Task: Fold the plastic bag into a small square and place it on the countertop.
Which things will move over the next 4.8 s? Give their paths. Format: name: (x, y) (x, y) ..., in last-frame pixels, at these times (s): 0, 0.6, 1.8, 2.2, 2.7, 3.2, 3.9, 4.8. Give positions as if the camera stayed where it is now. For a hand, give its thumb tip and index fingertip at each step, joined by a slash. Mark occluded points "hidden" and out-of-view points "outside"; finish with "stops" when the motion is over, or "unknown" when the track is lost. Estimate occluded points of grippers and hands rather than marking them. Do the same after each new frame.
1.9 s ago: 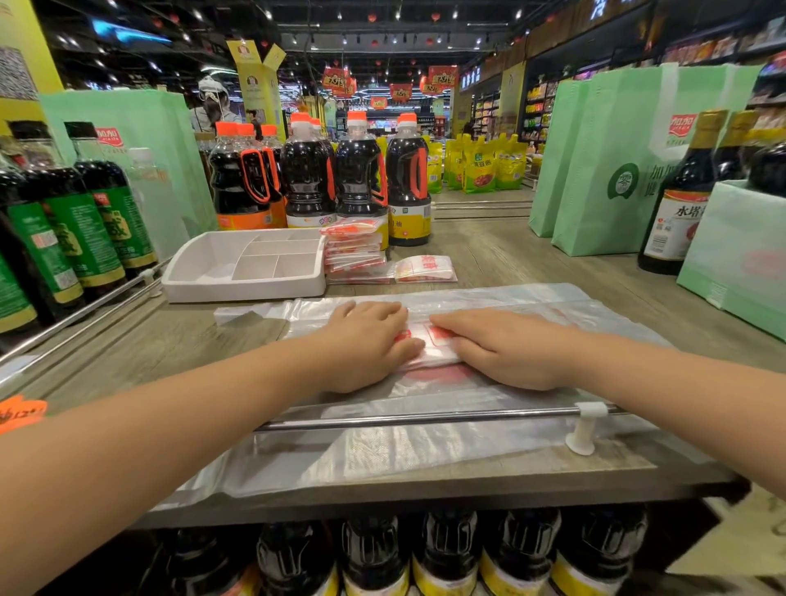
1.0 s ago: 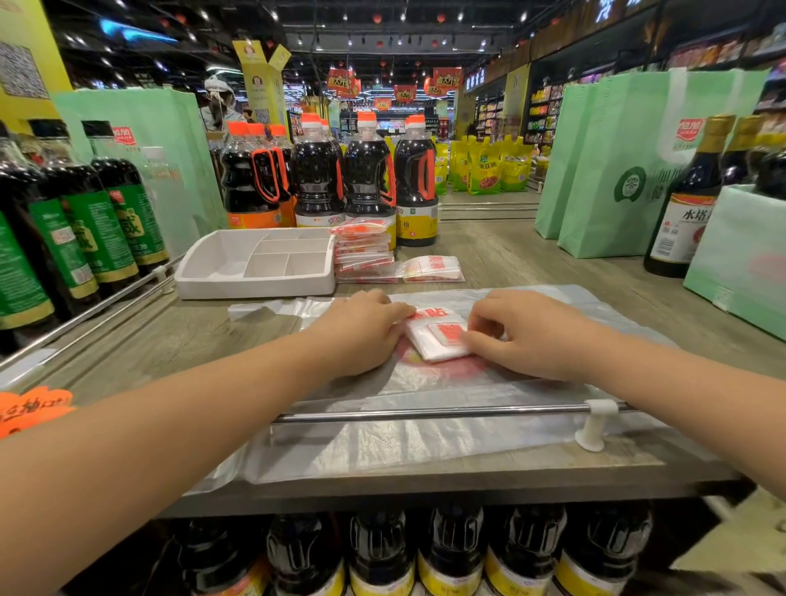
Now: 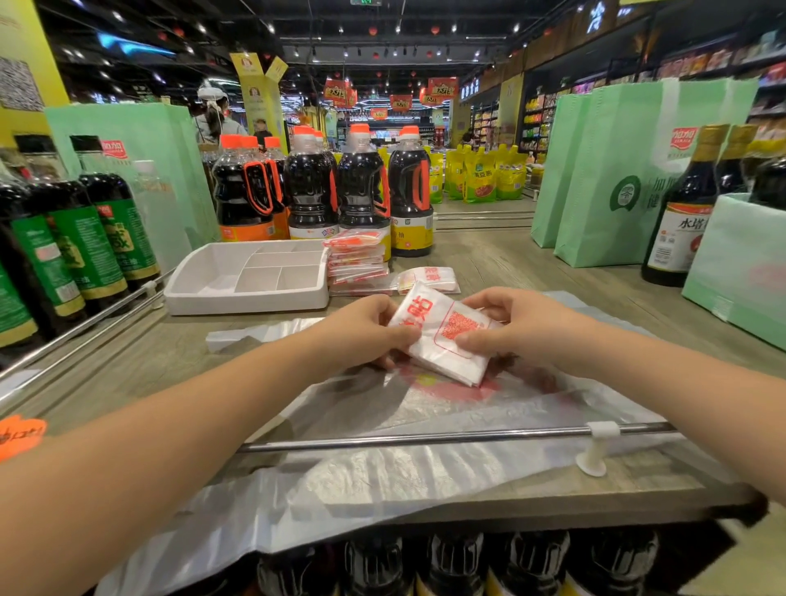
small folded white plastic bag with red print: (443, 333) (444, 256) (436, 271) (430, 275) stops
translucent white plastic bag with red logo: (436, 403) (436, 403) (436, 403) (435, 383) (431, 366) (438, 350) stops
left hand: (420, 329)/(413, 326) (409, 281)/(420, 258) (428, 283)/(422, 273) (397, 427)/(423, 372) (398, 470)/(429, 398) (397, 411)/(417, 385) (359, 395)/(369, 395) (397, 416)/(432, 388)
right hand: (457, 342)/(457, 309) (450, 255)/(463, 252) (446, 272)/(443, 260) (493, 411)/(460, 385) (499, 450)/(453, 371) (476, 440)/(444, 362) (522, 387)/(516, 390) (518, 413)/(472, 347)

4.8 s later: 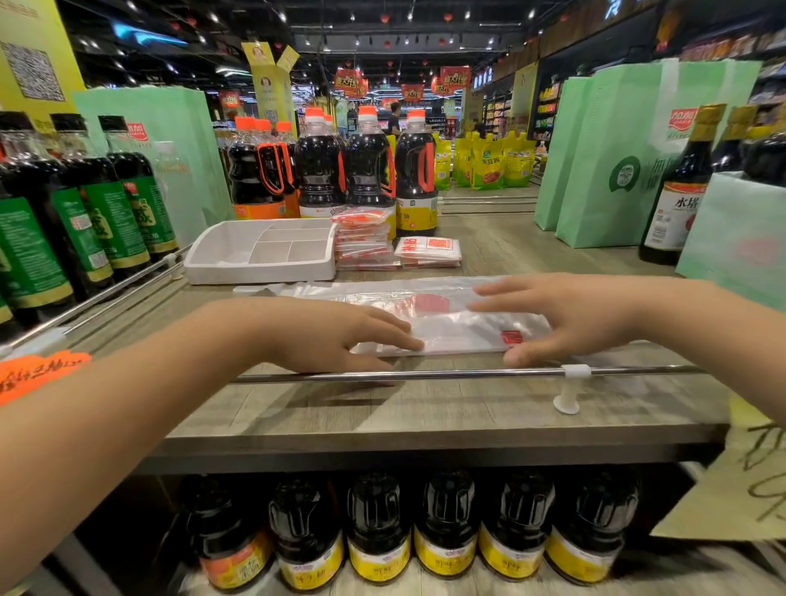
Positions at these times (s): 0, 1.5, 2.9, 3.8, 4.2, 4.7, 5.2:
translucent white plastic bag with red logo: (432, 320) (429, 318) (426, 322) (426, 325) (428, 323) (425, 319) (428, 297)
left hand: (394, 363)/(428, 342) (341, 339)/(352, 351) (405, 354)/(427, 322) (396, 341)/(419, 311) (391, 334)/(427, 298) (373, 328)/(387, 324) (388, 287)/(382, 274)
right hand: (504, 362)/(466, 309) (549, 337)/(540, 344) (458, 345)/(445, 313) (465, 345)/(472, 326) (475, 334)/(474, 321) (483, 327)/(482, 327) (472, 281)/(467, 256)

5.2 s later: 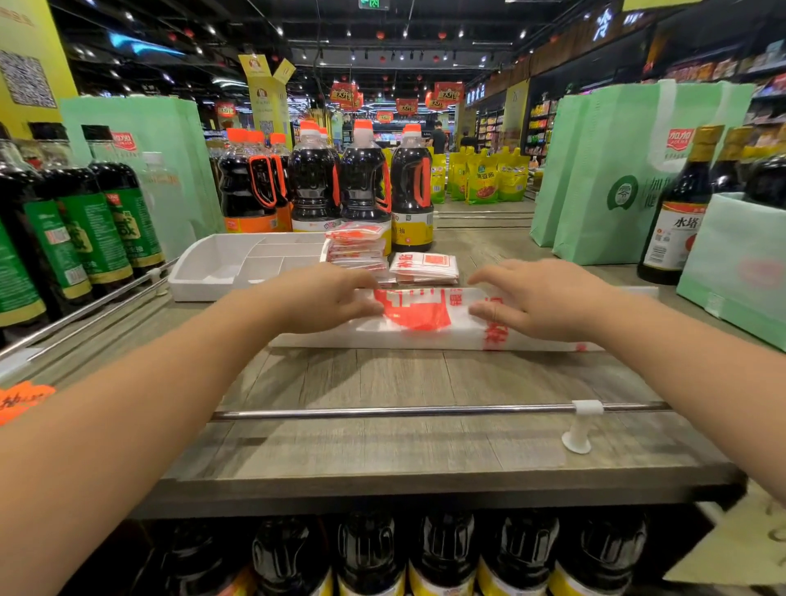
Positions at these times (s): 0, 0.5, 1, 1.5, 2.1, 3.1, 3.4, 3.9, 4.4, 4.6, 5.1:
translucent white plastic bag with red logo: (424, 317) (422, 336) (423, 340) (420, 335) (417, 329) (466, 355) (466, 361) (469, 361) (462, 352) (461, 351) (469, 334)
left hand: (383, 309)/(376, 294) (393, 341)/(396, 312) (390, 353)/(393, 320) (374, 365)/(341, 331) (386, 347)/(373, 318) (408, 373)/(458, 373) (429, 394)/(469, 393) (437, 385)/(469, 384) (456, 398)/(455, 407) (459, 387)/(456, 397) (459, 360)/(459, 377)
right hand: (471, 304)/(465, 277) (463, 321)/(457, 314) (461, 342)/(455, 319) (470, 359)/(479, 323) (458, 338)/(451, 295) (505, 343)/(472, 340) (482, 395)/(458, 371) (478, 380)/(454, 366) (490, 395)/(464, 378) (500, 426)/(460, 386) (467, 360)/(474, 368)

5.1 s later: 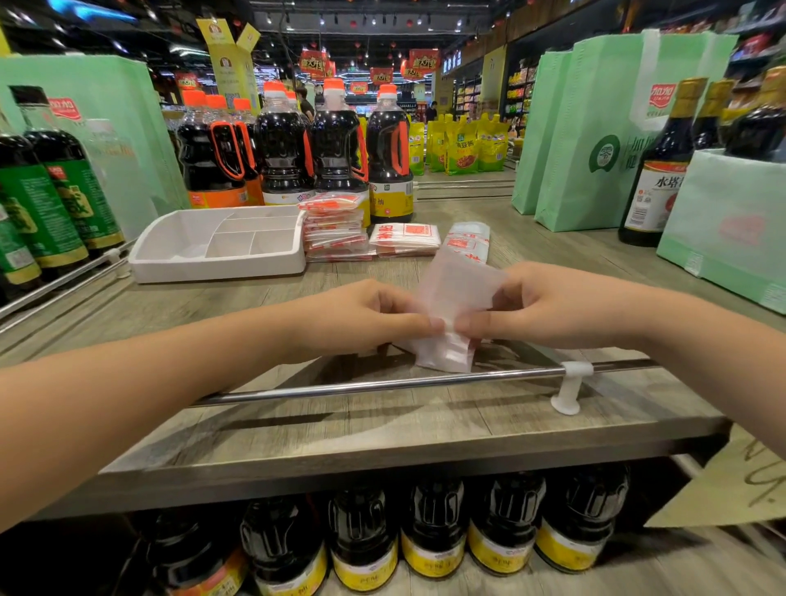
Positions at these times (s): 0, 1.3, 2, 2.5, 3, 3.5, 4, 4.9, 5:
translucent white plastic bag with red logo: (456, 299) (448, 309) (455, 298) (462, 290) (481, 276) (486, 267) (493, 276) (484, 281) (483, 282)
left hand: (446, 326)/(446, 344) (437, 363)/(423, 331) (420, 351)/(439, 338) (453, 331)/(463, 328) (480, 324)/(485, 323) (475, 329)/(487, 319) (481, 309)/(485, 313) (481, 321)/(463, 292) (480, 323)/(477, 295)
right hand: (454, 326)/(461, 334) (444, 354)/(472, 343) (467, 342)/(468, 341) (521, 343)/(470, 327) (531, 344)/(492, 311) (526, 312)/(505, 315) (517, 328)/(519, 329) (505, 321)/(507, 289) (506, 318)/(507, 307)

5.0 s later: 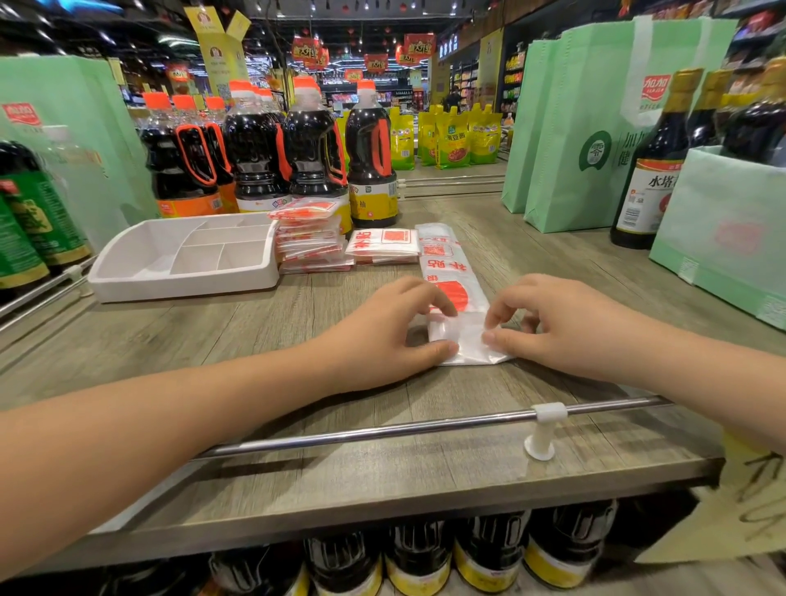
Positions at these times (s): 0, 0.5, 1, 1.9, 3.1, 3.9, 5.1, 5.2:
left hand: (454, 347)/(452, 315) (447, 373)/(467, 333) (441, 350)/(464, 324) (437, 321)/(449, 311) (451, 351)/(447, 327) (429, 308)/(434, 316) (423, 342)/(446, 323) (426, 347)/(448, 328)
right hand: (481, 342)/(484, 328) (488, 348)/(476, 345) (495, 354)/(475, 336) (483, 331)/(474, 323) (473, 343)/(473, 329) (492, 314)/(491, 333) (487, 359)/(461, 326) (495, 363)/(463, 330)

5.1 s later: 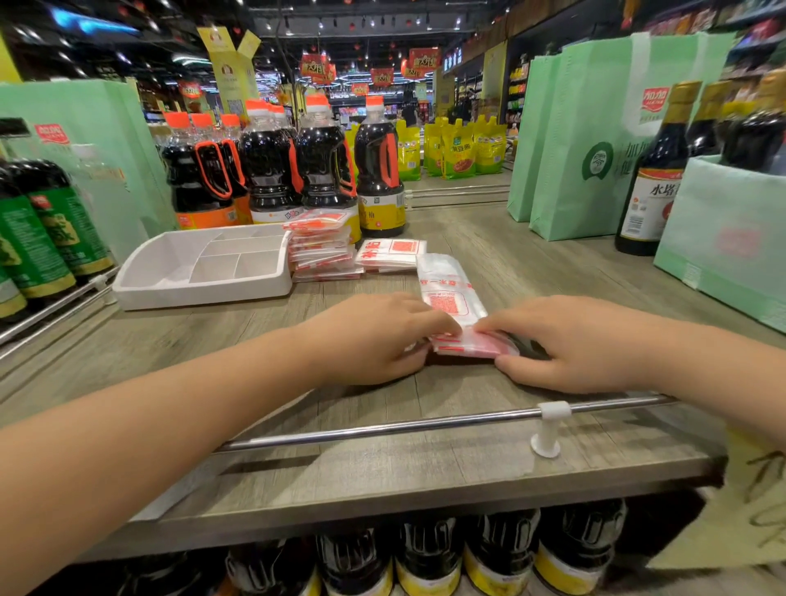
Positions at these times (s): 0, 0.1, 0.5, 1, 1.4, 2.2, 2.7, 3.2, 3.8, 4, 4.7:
left hand: (432, 346)/(453, 327) (435, 350)/(456, 332) (430, 347)/(450, 335) (428, 334)/(440, 325) (436, 319)/(433, 291) (440, 346)/(449, 319) (437, 342)/(440, 321) (433, 331)/(433, 322) (438, 325)/(435, 306) (435, 337)/(442, 314) (435, 306)/(428, 313)
right hand: (493, 361)/(468, 331) (501, 365)/(470, 333) (499, 356)/(468, 338) (498, 337)/(484, 332) (481, 322)/(481, 295) (477, 359)/(468, 330) (490, 340)/(483, 346) (481, 330)/(475, 318) (475, 332)/(482, 327) (477, 330)/(481, 327) (474, 303)/(484, 320)

